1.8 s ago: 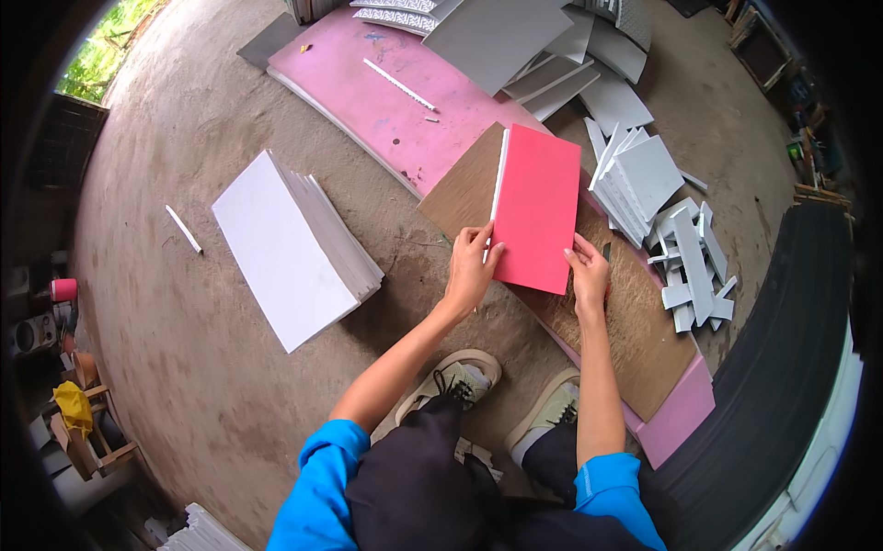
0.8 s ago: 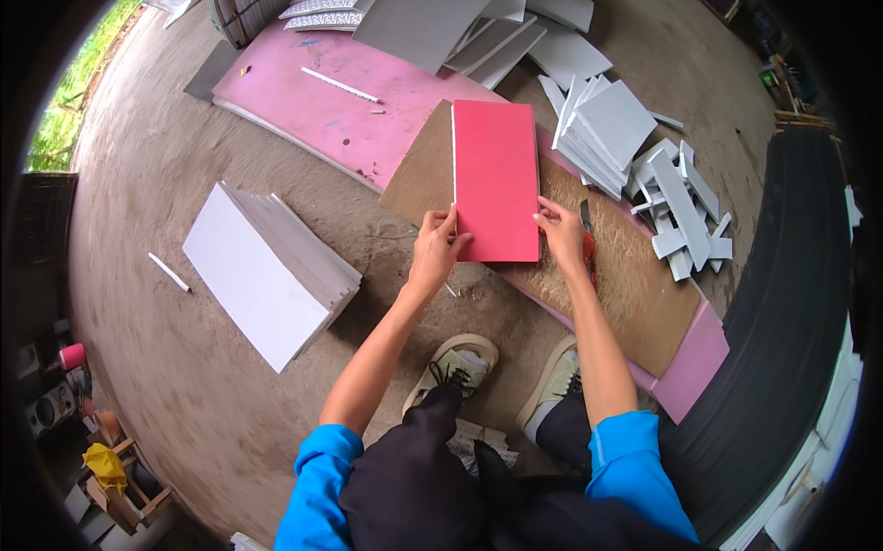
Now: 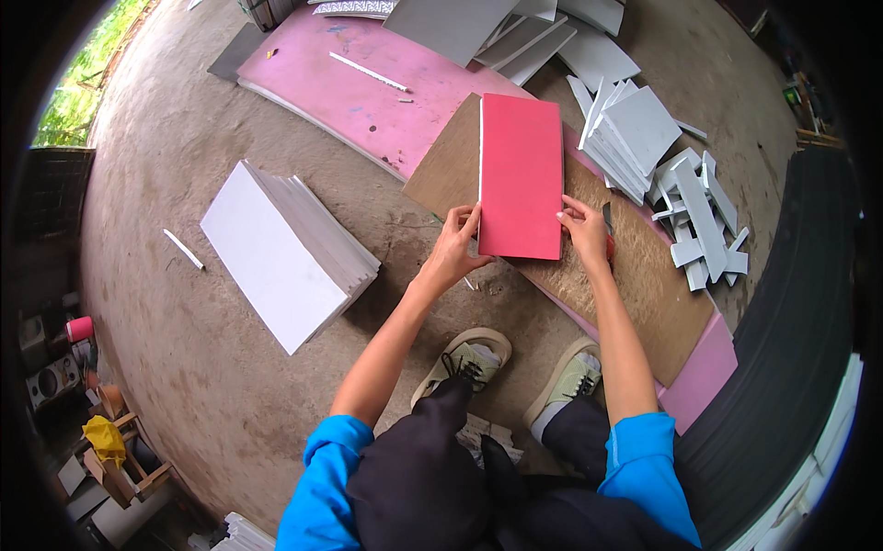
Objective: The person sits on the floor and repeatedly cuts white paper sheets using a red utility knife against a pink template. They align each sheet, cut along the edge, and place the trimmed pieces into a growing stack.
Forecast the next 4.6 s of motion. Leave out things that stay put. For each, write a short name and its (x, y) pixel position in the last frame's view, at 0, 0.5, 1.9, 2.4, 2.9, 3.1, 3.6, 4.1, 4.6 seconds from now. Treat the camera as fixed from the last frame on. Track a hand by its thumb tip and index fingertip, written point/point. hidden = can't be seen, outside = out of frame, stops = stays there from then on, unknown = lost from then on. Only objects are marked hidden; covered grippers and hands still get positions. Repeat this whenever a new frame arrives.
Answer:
red utility knife: (608, 240) (608, 240) (582, 175) (586, 299) (615, 253) (588, 162) (588, 277) (605, 275) (584, 233)
left hand: (492, 258)/(486, 201) (503, 258)/(482, 201) (537, 250)/(530, 163) unknown
right hand: (559, 215)/(562, 195) (561, 214)/(563, 195) (555, 131)/(563, 135) (563, 253)/(564, 252) (584, 205)/(584, 211) (561, 128)/(559, 137) (557, 241)/(555, 248) (588, 246)/(584, 266) (560, 221)/(569, 223)

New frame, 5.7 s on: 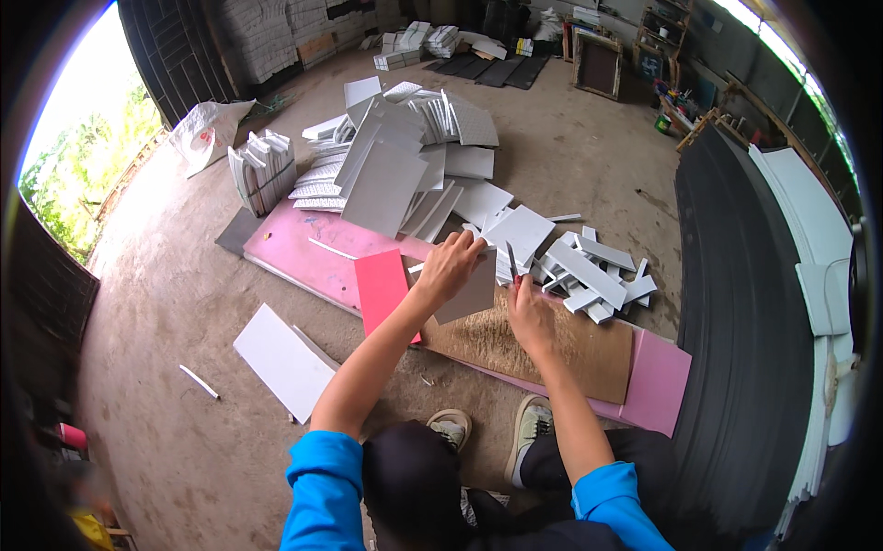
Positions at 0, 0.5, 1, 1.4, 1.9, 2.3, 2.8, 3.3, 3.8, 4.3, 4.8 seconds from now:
red utility knife: (515, 275) (514, 286) (511, 283) (516, 314) (525, 334) (524, 343) (524, 340) (522, 349) (499, 376) (514, 352) (522, 339)
white foam sheet: (466, 287) (476, 295) (476, 296) (475, 299) (473, 294) (466, 291) (461, 289) (446, 290) (442, 277) (445, 284) (475, 244)
left hand: (484, 259)/(479, 246) (489, 266)/(490, 250) (488, 266)/(489, 251) (489, 267)/(486, 257) (507, 271)/(500, 256) (507, 270)/(502, 263) (504, 275)/(497, 265) (505, 282)/(501, 272) (497, 268)/(493, 263) (450, 258)/(435, 244) (438, 203)/(430, 203)
right hand: (513, 288)/(521, 287) (508, 292)/(515, 293) (504, 290)/(512, 286) (506, 294)/(510, 289) (507, 294)/(510, 296) (506, 296)/(507, 296) (506, 299)/(503, 300) (503, 317)/(508, 323) (488, 349)/(496, 349) (508, 350)/(517, 346) (543, 237)/(543, 224)

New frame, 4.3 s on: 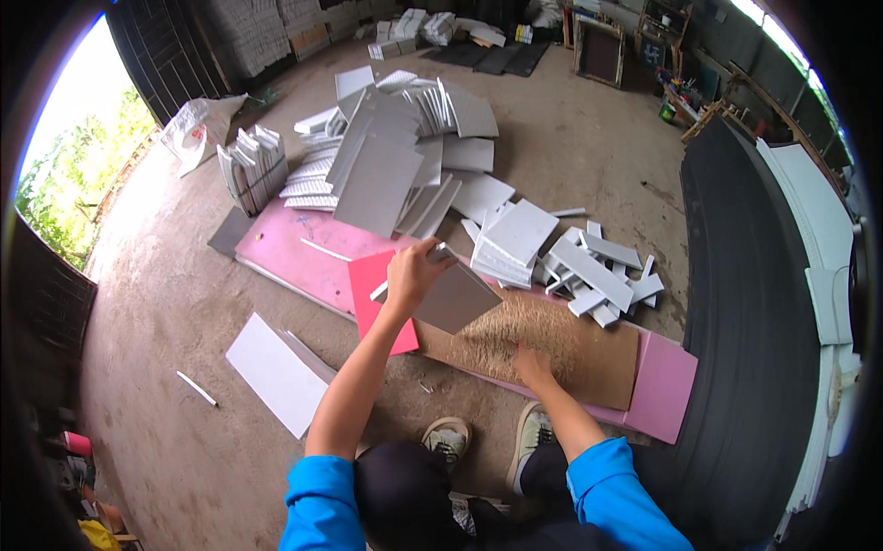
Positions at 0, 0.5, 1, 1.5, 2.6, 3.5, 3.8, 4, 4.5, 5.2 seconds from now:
pink rectangular template: (375, 300) (375, 300) (375, 300) (375, 300) (375, 300) (375, 300) (375, 300) (375, 300) (388, 302) (440, 300)
white foam sheet: (448, 293) (481, 253) (496, 298) (403, 212) (275, 375) (283, 367) stops
white foam sheet: (521, 230) (521, 230) (521, 230) (521, 230) (521, 230) (518, 231) (528, 230) (503, 236) (461, 294) (463, 362)
thin white foam strip: hidden (484, 207) (617, 187) (626, 316) stops
left hand: (454, 263)/(438, 248) (439, 209)/(431, 208) (444, 243)/(441, 229) (337, 242)/(333, 240) (299, 417)/(276, 414) (488, 245)/(477, 229) (498, 237)/(490, 230) (482, 256)/(472, 252) (385, 325)/(364, 318) (421, 320)/(411, 307)
right hand: (514, 354)/(524, 350) (554, 241)/(554, 226) (591, 252)/(583, 264) (521, 246)/(521, 256) (341, 375)/(334, 351) (525, 273)/(531, 265) (536, 273)/(544, 266) (538, 270)/(542, 265) (492, 342)/(495, 322) (480, 319)/(480, 308)

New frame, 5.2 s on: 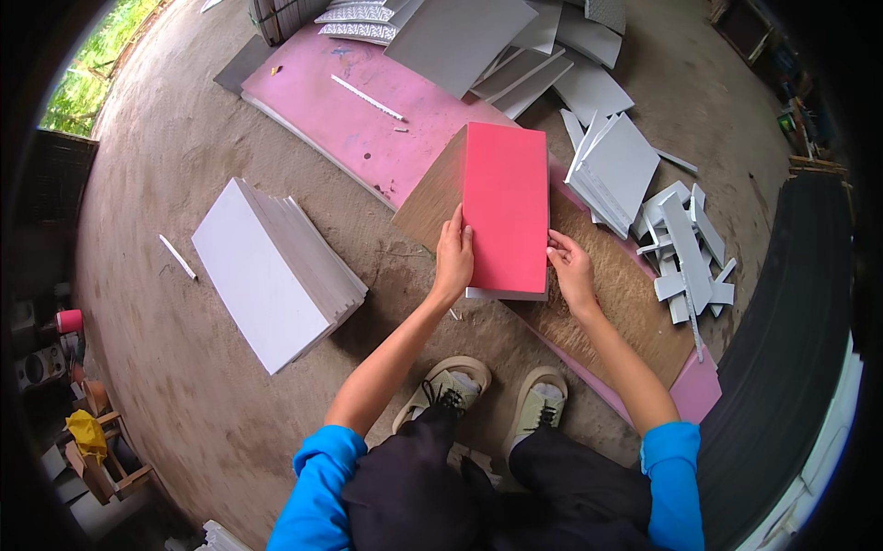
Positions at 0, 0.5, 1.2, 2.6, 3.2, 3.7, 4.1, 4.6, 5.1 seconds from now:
red utility knife: hidden hidden hidden (598, 308) (567, 212) (560, 331) (558, 370) (565, 207) (552, 371)
white foam sheet: (505, 293) (473, 188) (472, 188) hidden hidden hidden hidden hidden hidden
left hand: (470, 226)/(460, 201) (477, 248)/(471, 216) (476, 253)/(472, 219) (512, 278)/(526, 189) (521, 281)/(529, 192) (518, 278)/(525, 190) (520, 274)/(527, 188) (519, 282)/(528, 192) (515, 272)/(524, 185)
right hand: (546, 248)/(548, 232) (552, 262)/(552, 244) (550, 264)/(551, 244) (583, 275)/(591, 271) (552, 166)/(557, 168) (547, 278)/(547, 278) (546, 333)/(548, 332) (552, 166)/(549, 169) (538, 325)/(543, 321)

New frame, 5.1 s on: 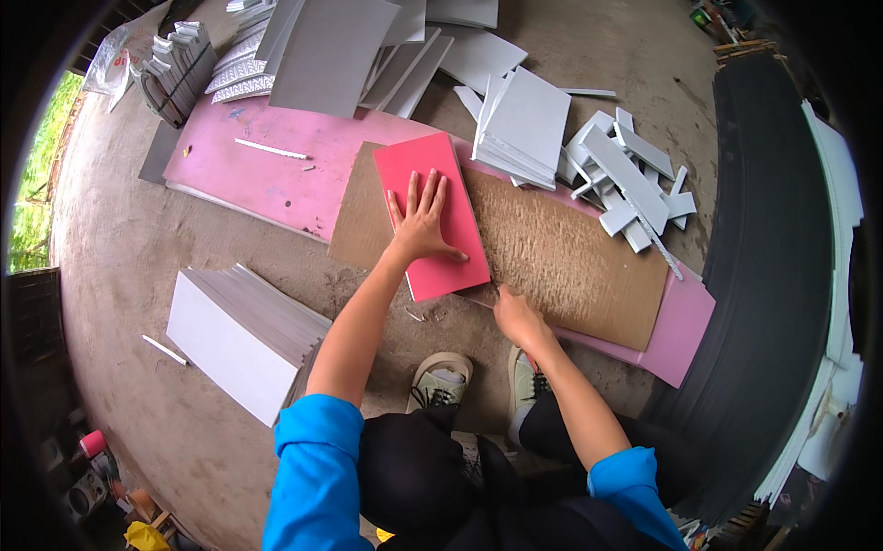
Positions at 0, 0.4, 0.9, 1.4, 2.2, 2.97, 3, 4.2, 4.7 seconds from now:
pink rectangular template: (432, 215) (434, 216) (435, 211) (366, 219) (361, 211) stops
red utility knife: (524, 344) (532, 277) (501, 242) (556, 219) (576, 243) (530, 235) (530, 234) (551, 292) (545, 299)
white foam sheet: hidden hidden (474, 207) (483, 200) (487, 244) (478, 255) stops
left hand: (461, 261)/(441, 177) (459, 228)/(444, 188) (456, 213)/(431, 182) (414, 168)/(367, 137) (524, 187)/(524, 164) (518, 183)/(505, 167) (517, 186)/(506, 170) (554, 203)/(540, 176) (552, 212)/(531, 189)
right hand: (500, 304)/(505, 298) (515, 244)/(521, 256) (475, 218)/(488, 222) (524, 206)/(547, 197) (569, 233)/(581, 229) (530, 228)/(537, 231) (529, 230)/(536, 232) (536, 222)/(536, 228) (524, 230)/(517, 225)

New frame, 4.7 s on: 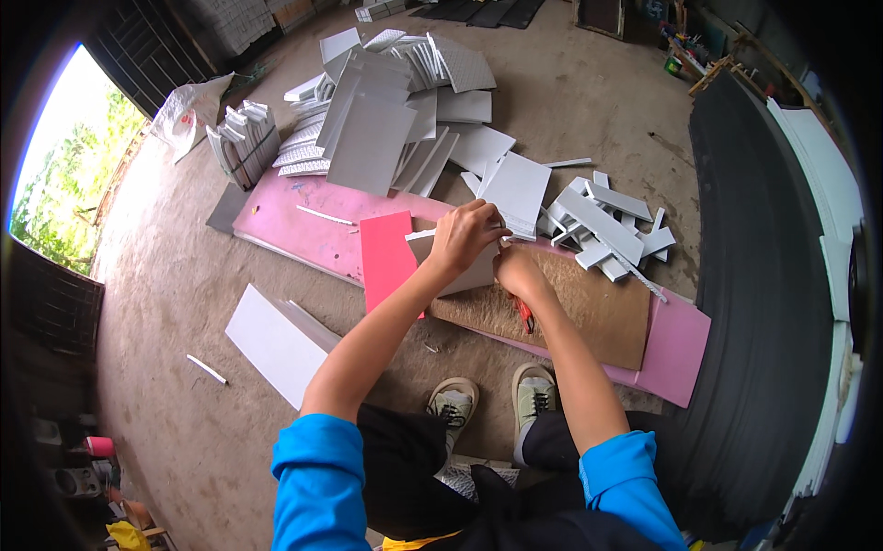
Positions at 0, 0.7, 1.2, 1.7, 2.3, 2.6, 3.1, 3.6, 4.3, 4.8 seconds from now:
red utility knife: (523, 310) (522, 327) (509, 339) (531, 327) (597, 221) (567, 230) (552, 221) (543, 221) (542, 226) (565, 258)
white foam sheet: (462, 267) (465, 265) (450, 255) (462, 259) (510, 187) (460, 160) (450, 165) (460, 164) (473, 179) (498, 190)
left hand: (507, 233)/(491, 221) (509, 241)/(494, 228) (514, 240)/(499, 228) (487, 224)/(481, 205) (500, 192)/(457, 131) (521, 230)/(514, 166) (473, 209)/(471, 158) (472, 211)/(473, 160) (483, 217)/(485, 179) (505, 244)/(525, 209)
right hand: (497, 255)/(496, 257) (503, 270)/(500, 272) (496, 298)/(496, 300) (522, 292)/(526, 299) (575, 203)/(587, 210) (547, 208)/(556, 212) (538, 227)/(556, 224) (537, 231)/(557, 232) (546, 234)/(559, 233) (530, 218)/(546, 220)

